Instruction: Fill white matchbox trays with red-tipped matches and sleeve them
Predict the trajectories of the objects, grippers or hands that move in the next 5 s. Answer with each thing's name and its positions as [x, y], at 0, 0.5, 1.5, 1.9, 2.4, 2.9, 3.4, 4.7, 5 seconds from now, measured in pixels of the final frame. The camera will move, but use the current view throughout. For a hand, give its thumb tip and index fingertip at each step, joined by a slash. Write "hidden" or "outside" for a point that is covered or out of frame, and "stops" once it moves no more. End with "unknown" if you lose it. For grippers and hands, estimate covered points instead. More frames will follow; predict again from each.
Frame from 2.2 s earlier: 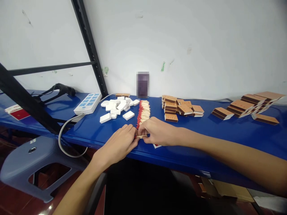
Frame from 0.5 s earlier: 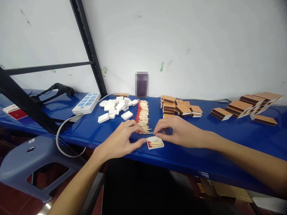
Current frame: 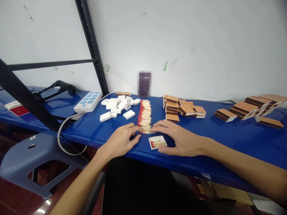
right hand: [158, 152]/[149, 133] [157, 154]/[147, 134] [157, 143]/[151, 129] [157, 148]/[151, 136] [157, 152]/[148, 137] [157, 152]/[147, 138] [158, 153]/[147, 137] [156, 142]/[149, 126] [156, 142]/[150, 128]

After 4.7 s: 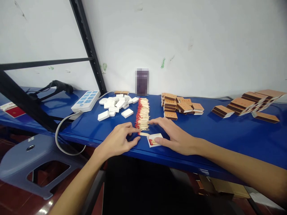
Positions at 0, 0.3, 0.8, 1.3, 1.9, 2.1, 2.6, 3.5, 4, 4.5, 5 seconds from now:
right hand: [154, 140]/[147, 124] [154, 140]/[148, 126] [155, 142]/[149, 129] [154, 144]/[148, 132] [155, 145]/[147, 131] [155, 145]/[146, 130] [155, 146]/[146, 131] [154, 148]/[144, 131] [154, 148]/[144, 130] [155, 145]/[146, 131] [153, 147]/[145, 131]

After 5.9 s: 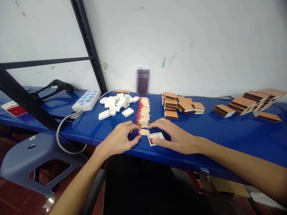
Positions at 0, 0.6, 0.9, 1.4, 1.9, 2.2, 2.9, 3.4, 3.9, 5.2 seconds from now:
small bunch of red-tipped matches: [144, 132] [144, 132] [144, 132] [143, 133] [143, 133] [142, 132] [140, 132] [141, 132] [142, 132] [156, 134]
left hand: [140, 136]/[142, 131] [140, 136]/[142, 130] [140, 136]/[142, 132] [141, 135]/[142, 132] [140, 134]/[140, 135] [139, 134]/[138, 135] [138, 134]/[138, 134] [139, 133]/[137, 135] [137, 133]/[134, 135] [153, 136]/[148, 139]
right hand: [154, 143]/[147, 129] [155, 142]/[147, 129] [155, 145]/[147, 131] [156, 147]/[147, 132] [147, 133]/[144, 130] [144, 133]/[144, 136] [145, 133]/[148, 136] [146, 131]/[150, 136] [145, 135]/[149, 134] [163, 137]/[167, 137]

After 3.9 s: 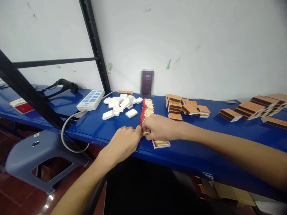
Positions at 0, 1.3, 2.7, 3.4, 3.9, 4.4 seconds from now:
white matchbox tray: [161, 142] [161, 142] [160, 140] [160, 140] [158, 138] [158, 137]
small bunch of red-tipped matches: [146, 133] [160, 136] [159, 141] hidden hidden hidden
left hand: [141, 135]/[137, 136] [157, 138]/[152, 141] [158, 145]/[159, 140] [156, 144]/[161, 137] [155, 143]/[157, 136] [144, 131]/[145, 129]
right hand: [149, 136]/[153, 136] [167, 139]/[171, 140] [158, 138]/[160, 137] [161, 136]/[158, 135] [161, 137]/[160, 136] [162, 142]/[159, 135]

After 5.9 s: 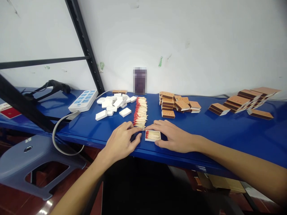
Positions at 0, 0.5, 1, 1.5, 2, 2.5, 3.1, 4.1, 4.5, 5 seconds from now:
right hand: [156, 141]/[145, 131] [156, 141]/[145, 129] [156, 140]/[145, 129] [156, 141]/[145, 129] [156, 141]/[145, 131] [156, 141]/[145, 130] [156, 141]/[145, 130] [161, 140]/[157, 134] [161, 139]/[156, 133] [161, 138]/[156, 132]

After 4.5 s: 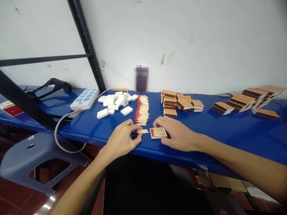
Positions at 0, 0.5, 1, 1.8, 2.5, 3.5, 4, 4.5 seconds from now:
left hand: [141, 133]/[143, 130] [140, 133]/[143, 131] [140, 133]/[143, 131] [141, 131]/[140, 133] [139, 136]/[139, 136] [151, 123]/[153, 126] [138, 134]/[138, 134] [139, 135]/[137, 137]
right hand: [163, 137]/[158, 132] [162, 136]/[158, 131] [163, 136]/[156, 129] [161, 136]/[158, 130] [162, 135]/[159, 129] [160, 136]/[157, 126] [158, 135]/[152, 129] [156, 137]/[147, 129]

